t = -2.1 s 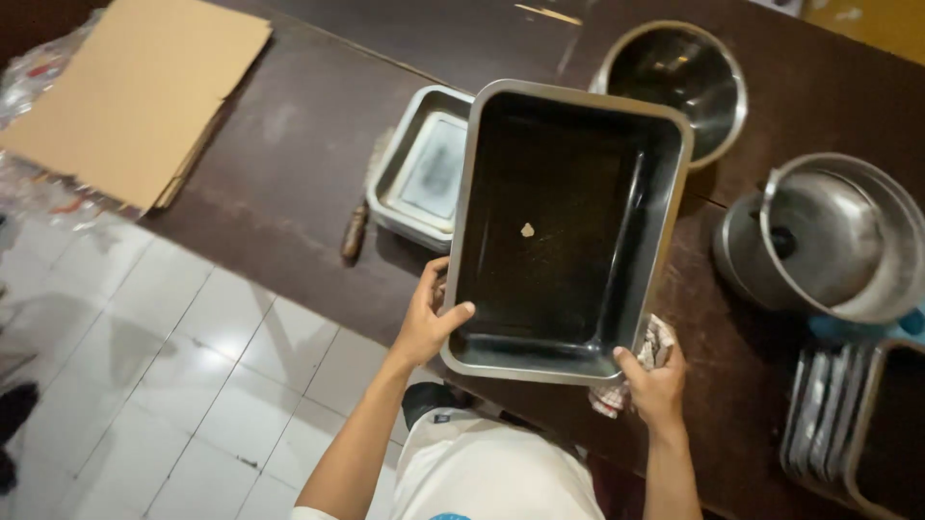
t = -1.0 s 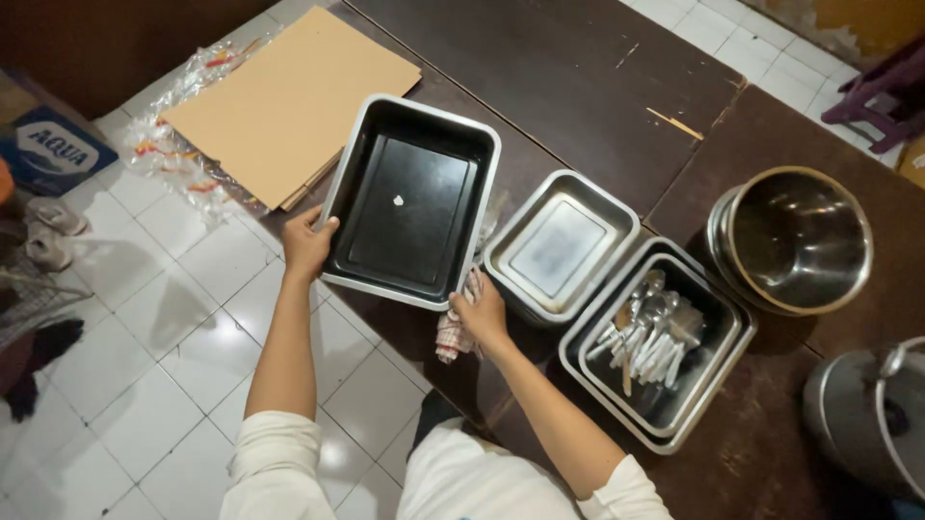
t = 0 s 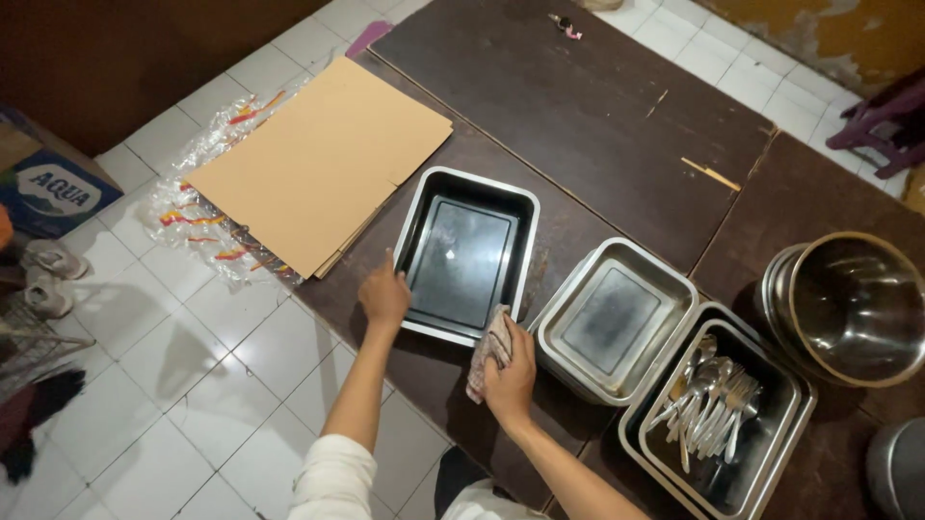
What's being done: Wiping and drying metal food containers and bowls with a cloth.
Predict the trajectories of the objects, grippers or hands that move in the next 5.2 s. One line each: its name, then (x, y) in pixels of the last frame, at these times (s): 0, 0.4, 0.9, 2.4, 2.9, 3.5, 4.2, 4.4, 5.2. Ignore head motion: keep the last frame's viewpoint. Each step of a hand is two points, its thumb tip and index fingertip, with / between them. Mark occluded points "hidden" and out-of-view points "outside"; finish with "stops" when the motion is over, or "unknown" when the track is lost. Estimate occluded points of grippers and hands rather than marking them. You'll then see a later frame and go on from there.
deep steel tray with white spot inside: (465, 256) (464, 274) stops
red and white checked cloth: (490, 355) (623, 374) outside outside outside outside outside outside outside
left hand: (406, 274)/(392, 252) (596, 335)/(604, 320) outside outside outside outside/(806, 497) (771, 501)/(784, 478) (768, 503)/(783, 488) outside/(787, 490)
right hand: (497, 357)/(508, 316) (633, 359)/(648, 333) outside outside outside outside outside outside outside

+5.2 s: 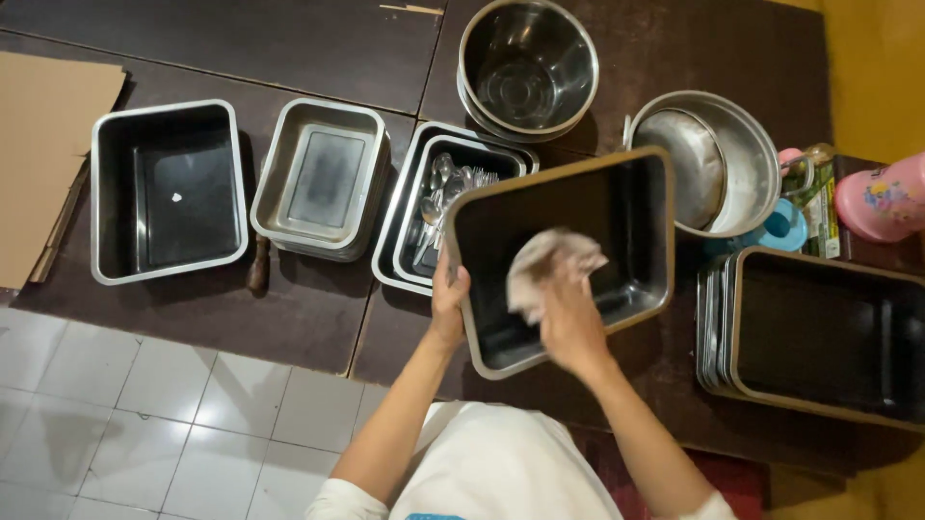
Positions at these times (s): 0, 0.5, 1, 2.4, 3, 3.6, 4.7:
deep rectangular steel tray: (561, 260) (555, 268) (564, 242) (548, 252) (558, 221) (574, 270) (548, 259)
red and white checked cloth: (549, 270) (591, 214) (537, 283) (607, 198) (552, 278) (660, 215) (662, 189)
left hand: (466, 268)/(456, 227) (468, 268)/(464, 237) (476, 251)/(470, 217) (469, 267)/(460, 224) (483, 252)/(468, 203) (487, 276)/(479, 223) (469, 274)/(460, 219)
right hand: (545, 305)/(537, 280) (575, 247)/(571, 224) (541, 306)/(535, 276) (603, 223)/(597, 208) (557, 310)/(555, 295) (651, 235)/(653, 225) (661, 228)/(676, 190)

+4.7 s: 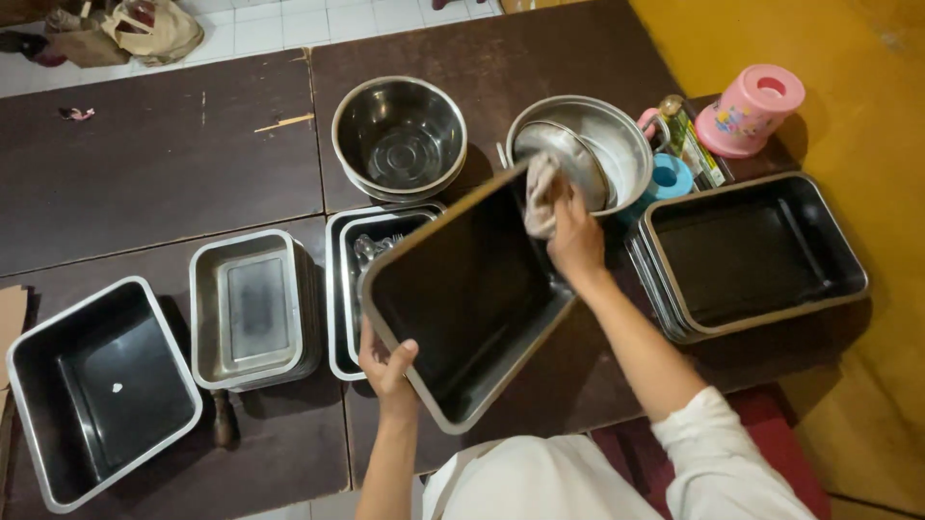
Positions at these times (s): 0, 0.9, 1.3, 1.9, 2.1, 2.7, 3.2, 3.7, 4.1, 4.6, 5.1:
deep rectangular steel tray: (471, 296) (466, 244) (461, 250) (476, 280) (464, 284) (460, 300) (441, 224) (449, 234) (442, 261) (389, 227) (342, 179)
red and white checked cloth: (543, 194) (428, 365) (428, 382) (502, 159) (553, 179) (607, 225) (559, 175) (411, 196) (496, 143) (553, 177) (441, 308)
left hand: (407, 341)/(381, 296) (402, 316)/(394, 302) (382, 321)/(386, 300) (389, 339)/(399, 312) (377, 336)/(385, 311) (335, 364)/(352, 320) (322, 307)/(349, 317) (375, 287)/(390, 299) (339, 319)/(372, 318) (295, 335)/(318, 295) (318, 330)/(346, 279)
right hand: (560, 224)/(555, 190) (473, 385)/(432, 362) (443, 402)/(422, 376) (509, 183)/(491, 163) (570, 216)/(558, 173) (592, 256)/(593, 234) (529, 206)/(554, 177) (429, 210)/(420, 171) (495, 165)/(489, 137) (528, 198)/(539, 165) (431, 330)/(434, 306)

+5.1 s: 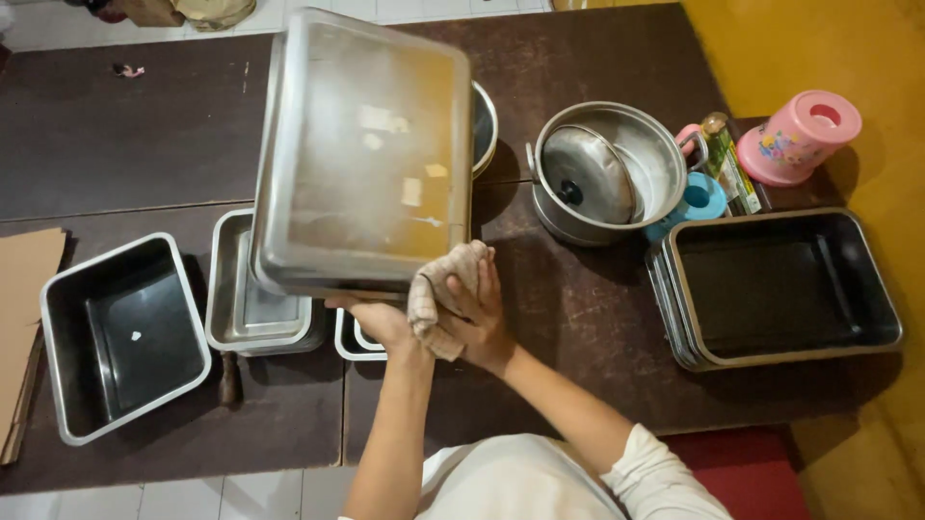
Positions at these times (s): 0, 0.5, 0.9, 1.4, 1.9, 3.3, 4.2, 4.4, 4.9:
deep rectangular steel tray: (367, 156) (431, 198) (402, 202) (412, 209) (403, 209) (406, 217) (378, 190) (418, 204) (378, 203)
red and white checked cloth: (445, 296) (400, 193) (478, 109) (456, 86) (394, 177) (415, 214) (389, 295) (352, 245) (516, 208)
left hand: (325, 301)/(360, 255) (371, 284)/(405, 263) (341, 289)/(372, 259) (352, 299)/(379, 269) (340, 286)/(365, 253) (338, 298)/(359, 265) (353, 287)/(377, 248) (369, 287)/(387, 280) (356, 299)/(370, 277)
right hand: (434, 316)/(438, 293) (385, 241)/(379, 212) (469, 151)/(462, 123) (429, 155)/(438, 116) (403, 205)/(387, 169) (412, 246)/(402, 212) (397, 317)/(394, 277) (357, 261)/(322, 238) (513, 192)/(509, 187)

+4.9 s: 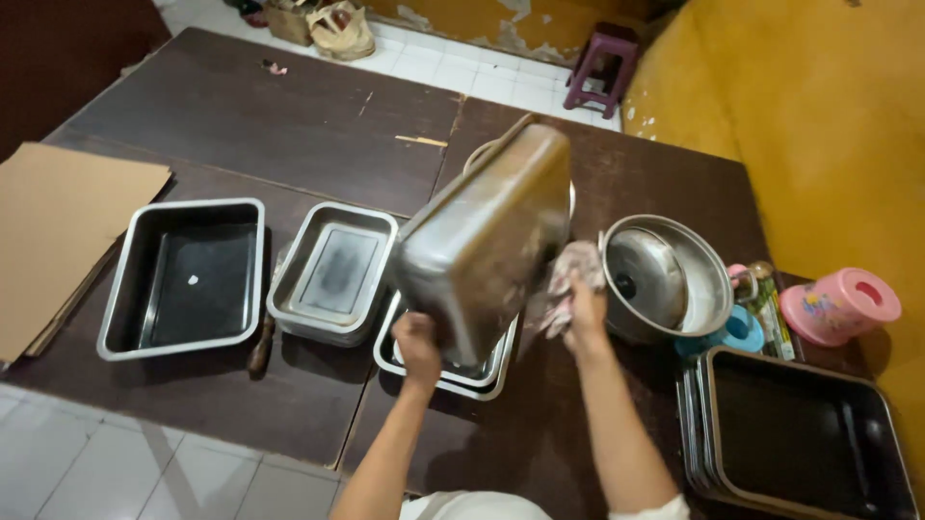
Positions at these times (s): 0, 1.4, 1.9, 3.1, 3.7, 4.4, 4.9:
deep rectangular steel tray: (484, 238) (293, 274) (206, 259) (199, 272) (209, 280) stops
red and white checked cloth: (572, 286) (378, 284) (263, 266) (249, 264) (500, 360) (789, 435) (787, 437)
left hand: (419, 316)/(432, 301) (246, 385)/(245, 383) (141, 341)/(104, 339) (154, 330)/(82, 348) (488, 352)/(479, 324) (732, 421)/(709, 395) (748, 401)/(736, 385)
right hand: (575, 271)/(571, 265) (346, 317)/(367, 267) (245, 281)/(265, 251) (234, 261)/(255, 231) (517, 362)/(499, 355) (793, 441)/(801, 437) (783, 435)/(787, 426)

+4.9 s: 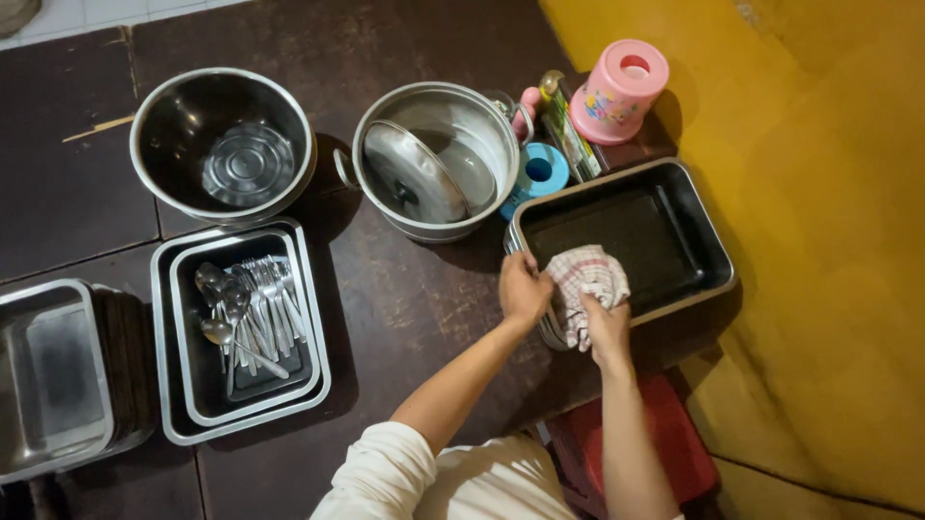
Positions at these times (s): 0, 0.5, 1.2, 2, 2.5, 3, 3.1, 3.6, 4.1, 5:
deep rectangular steel tray: (624, 246) (625, 252) (580, 267) (390, 274) (313, 312) (303, 311) (304, 293) (224, 248) (295, 312) (261, 313)
red and white checked cloth: (587, 289) (590, 283) (524, 276) (251, 327) (116, 327) (188, 280) (97, 377) (213, 440) (193, 363) (350, 298)
left hand: (545, 274)/(529, 264) (545, 269)/(524, 252) (493, 238)/(493, 234) (238, 326)/(208, 278) (179, 372)/(140, 328) (163, 392)/(145, 338) (155, 390)/(150, 335) (52, 425)/(96, 361) (129, 427)/(148, 379) (122, 410)/(110, 354)
right hand: (581, 292)/(585, 277) (585, 289)/(590, 272) (512, 295)/(508, 272) (275, 338)/(238, 320) (164, 333)/(93, 327) (214, 316)/(173, 275) (135, 405)/(90, 350) (213, 459)/(201, 440) (222, 360)/(198, 354) (346, 322)/(342, 320)

